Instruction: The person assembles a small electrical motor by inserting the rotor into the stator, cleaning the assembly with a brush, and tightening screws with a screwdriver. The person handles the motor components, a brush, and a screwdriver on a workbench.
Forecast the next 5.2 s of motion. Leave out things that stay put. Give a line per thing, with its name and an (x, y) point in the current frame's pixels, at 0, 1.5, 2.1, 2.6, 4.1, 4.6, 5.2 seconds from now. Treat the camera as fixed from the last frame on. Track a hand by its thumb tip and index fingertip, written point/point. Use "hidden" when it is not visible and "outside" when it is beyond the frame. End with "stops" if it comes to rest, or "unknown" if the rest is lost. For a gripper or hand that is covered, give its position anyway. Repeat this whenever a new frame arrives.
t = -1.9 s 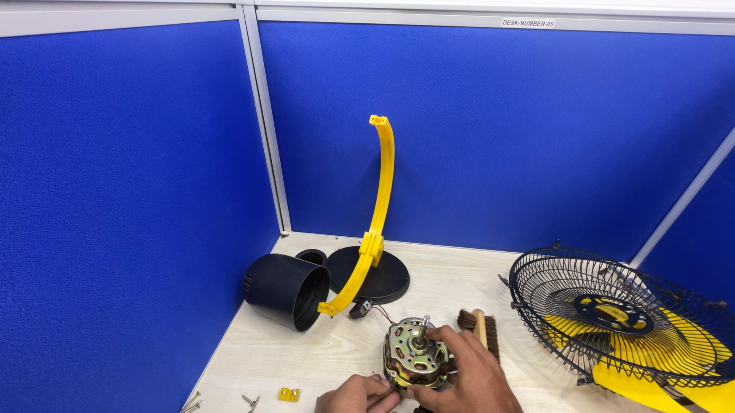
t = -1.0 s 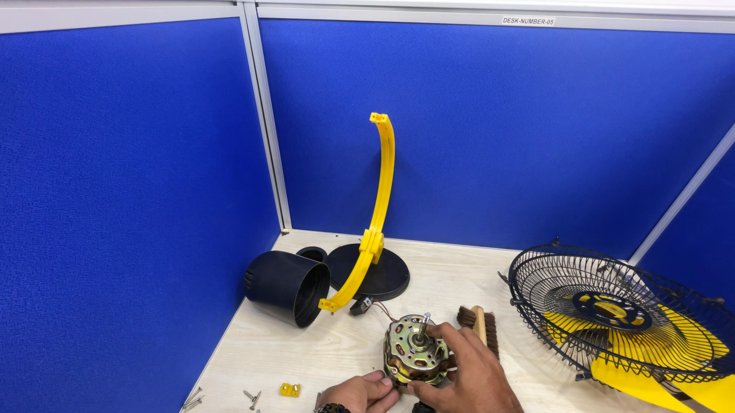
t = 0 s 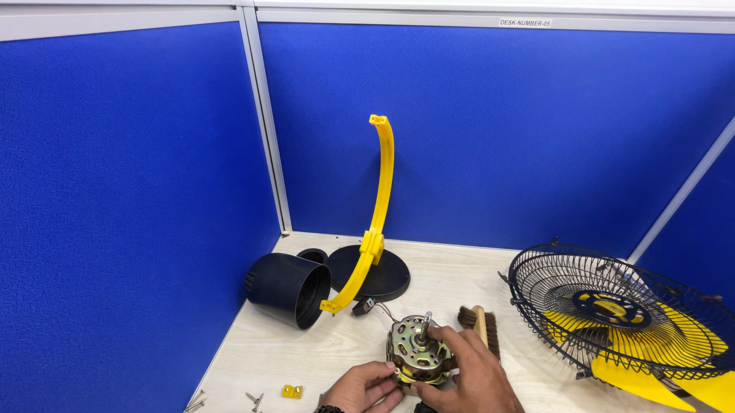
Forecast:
black-handled screwdriver: hidden hidden (436, 308) (423, 314) (414, 325) (427, 326) (414, 333)

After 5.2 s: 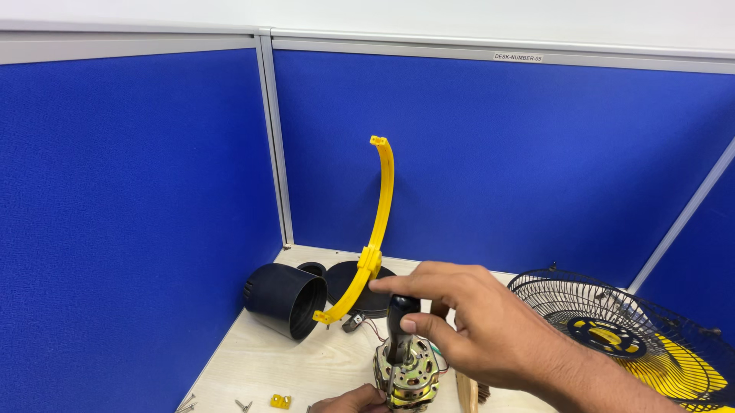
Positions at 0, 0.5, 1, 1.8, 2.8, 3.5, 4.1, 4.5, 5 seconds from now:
black-handled screwdriver: (399, 340) (407, 335) (406, 333) (408, 334) (412, 334) (414, 334) (414, 339) (418, 338) (419, 344)
right hand: (387, 311)/(369, 270) (404, 307)/(407, 283) (399, 304)/(439, 291) (399, 313)/(407, 272) (408, 313)/(434, 292) (412, 316)/(415, 290) (409, 319)/(398, 291) (417, 322)/(405, 288) (417, 325)/(413, 293)

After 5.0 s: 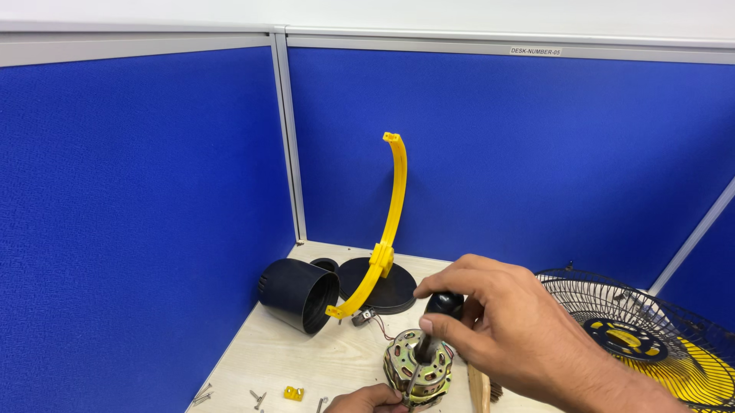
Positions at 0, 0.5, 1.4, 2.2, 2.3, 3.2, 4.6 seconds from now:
right hand: (426, 323)/(423, 291) (419, 323)/(423, 279) (433, 322)/(442, 292) (461, 323)/(454, 285) (457, 314)/(448, 276) (439, 317)/(424, 271) (444, 302)/(451, 277)

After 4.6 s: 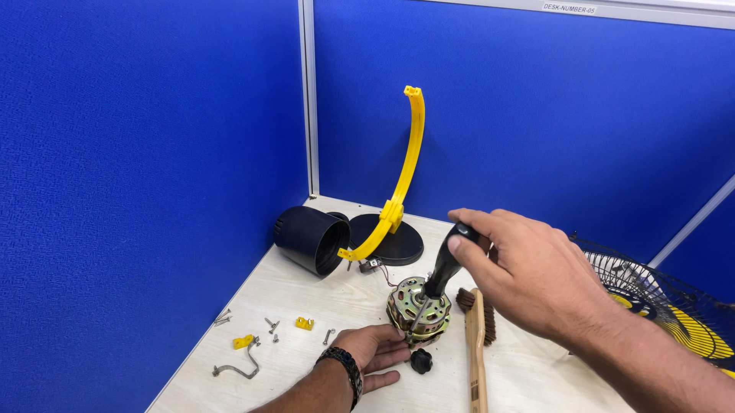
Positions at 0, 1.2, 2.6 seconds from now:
right hand: (452, 240)/(461, 221) (449, 260)/(458, 249) (433, 279)/(441, 262)

